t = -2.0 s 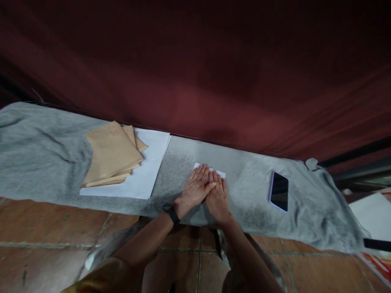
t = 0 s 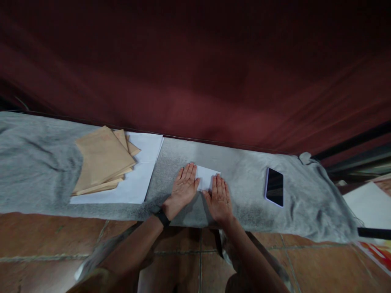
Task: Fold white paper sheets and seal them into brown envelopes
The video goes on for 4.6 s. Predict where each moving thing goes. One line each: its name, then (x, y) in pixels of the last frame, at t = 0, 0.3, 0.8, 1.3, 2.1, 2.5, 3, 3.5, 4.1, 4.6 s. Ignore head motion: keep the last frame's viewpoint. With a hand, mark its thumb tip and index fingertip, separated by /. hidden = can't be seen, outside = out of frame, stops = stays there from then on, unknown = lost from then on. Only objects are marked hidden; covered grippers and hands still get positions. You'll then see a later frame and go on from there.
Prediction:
folded white paper: (204, 179) (204, 178) (205, 178) (203, 178) (201, 179) (200, 180) (215, 168) (198, 179) stops
left hand: (197, 180)/(195, 168) (195, 178)/(193, 165) (200, 183)/(200, 170) (194, 179)/(192, 167) (190, 178)/(192, 169) (189, 176)/(189, 167) (194, 173)/(193, 165) (184, 177)/(187, 162) (180, 174)/(187, 163) (196, 181)/(196, 171)
right hand: (205, 192)/(214, 177) (205, 193)/(216, 178) (203, 195)/(213, 181) (205, 191)/(215, 177) (198, 191)/(208, 176) (193, 194)/(207, 176) (223, 172)/(213, 168) (216, 178)/(217, 174) (212, 188)/(211, 178) (213, 186)/(213, 178)

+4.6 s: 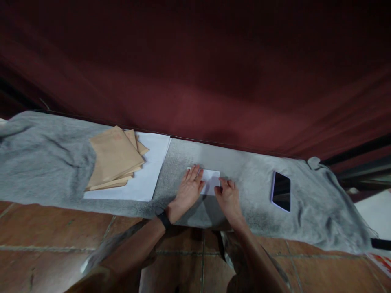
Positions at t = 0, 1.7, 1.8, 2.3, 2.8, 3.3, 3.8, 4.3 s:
folded white paper: (206, 181) (209, 174) stops
brown envelope: (117, 153) (170, 178) (173, 179) (185, 189) (189, 187) (189, 183) (190, 183) (188, 177)
left hand: (201, 182)/(201, 171) (199, 193)/(204, 187) (198, 200)/(200, 173) (191, 206)/(202, 174) (195, 206)/(204, 174) (195, 197)/(204, 171) (195, 199)/(208, 176) (185, 190)/(193, 164)
right hand: (219, 187)/(219, 179) (200, 186)/(194, 182) (201, 190)/(195, 182) (210, 186)/(204, 181) (211, 186)/(209, 183) (221, 182)/(218, 180) (211, 185)/(205, 184) (228, 173)/(221, 176)

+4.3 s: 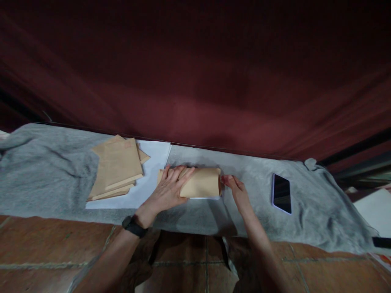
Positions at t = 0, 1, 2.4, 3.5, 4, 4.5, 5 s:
folded white paper: (205, 198) (225, 168) (216, 181) hidden hidden hidden hidden
brown envelope: (189, 183) (172, 178) (184, 181) (190, 181) (198, 170) (200, 169) (203, 174)
left hand: (186, 196)/(193, 170) (169, 191)/(173, 163) (183, 194)/(189, 167) (191, 197)/(195, 169) (198, 180)/(195, 177) (198, 183)/(195, 177) (196, 188)/(194, 172)
right hand: (228, 177)/(222, 180) (235, 175)/(238, 176) (216, 182)/(216, 183) (213, 186)/(212, 182) (214, 187)/(214, 184) (214, 186)/(212, 186) (217, 187)/(212, 181)

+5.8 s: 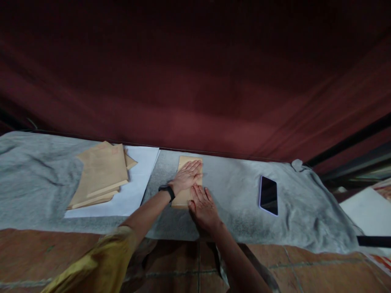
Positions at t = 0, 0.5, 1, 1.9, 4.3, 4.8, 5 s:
brown envelope: (188, 181) (188, 181) (188, 181) (190, 181) (199, 182) stops
left hand: (200, 175)/(203, 166) (197, 182)/(200, 172) (187, 210)/(192, 197) (180, 202)/(182, 188) unknown
right hand: (190, 202)/(190, 188) (196, 201)/(190, 190) (199, 205)/(192, 195) (185, 217)/(191, 198) (198, 201)/(192, 209) (193, 211)/(195, 196) (192, 212)/(195, 197)

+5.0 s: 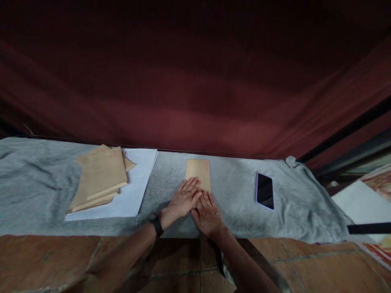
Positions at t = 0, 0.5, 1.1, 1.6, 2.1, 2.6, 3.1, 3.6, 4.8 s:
brown envelope: (198, 181) (198, 183) (198, 184) (198, 181) (236, 178) (237, 181) stops
flat white paper sheet: (131, 184) (131, 184) (131, 184) (131, 184) (131, 184) (131, 184) (131, 184) (129, 183) (184, 193)
left hand: (200, 193)/(201, 183) (206, 173)/(208, 165) (202, 219)/(207, 202) (205, 223)/(208, 203) (205, 218)/(207, 201) (197, 214)/(199, 200) (171, 194)/(170, 183) (140, 194)/(140, 191) (193, 203)/(196, 197)
right hand: (191, 210)/(194, 197) (201, 205)/(193, 197) (212, 197)/(209, 193) (211, 196)/(208, 193) (249, 190)/(249, 187) (253, 196)/(251, 194) (230, 194)/(231, 184) (230, 193)/(230, 185) (205, 189)/(203, 186)

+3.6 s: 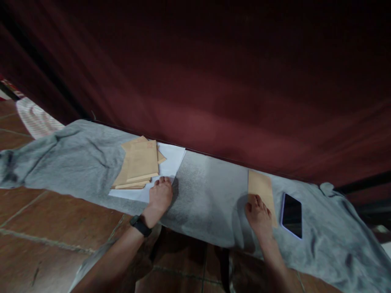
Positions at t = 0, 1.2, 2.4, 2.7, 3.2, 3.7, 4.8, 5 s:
flat white paper sheet: (161, 173) (208, 195) (209, 191) stops
left hand: (168, 186)/(167, 183) (215, 206)/(218, 201) (202, 201)/(201, 187) (194, 198)/(192, 185) (212, 185)/(214, 175) (209, 176)/(211, 168) (209, 199)/(214, 185) (204, 204)/(208, 190)
right hand: (251, 206)/(252, 197) (227, 196)/(224, 191) (213, 203)/(218, 190) (221, 205)/(227, 192) (218, 183)/(219, 176) (212, 174)/(212, 168) (212, 198)/(214, 184) (208, 206)/(213, 191)

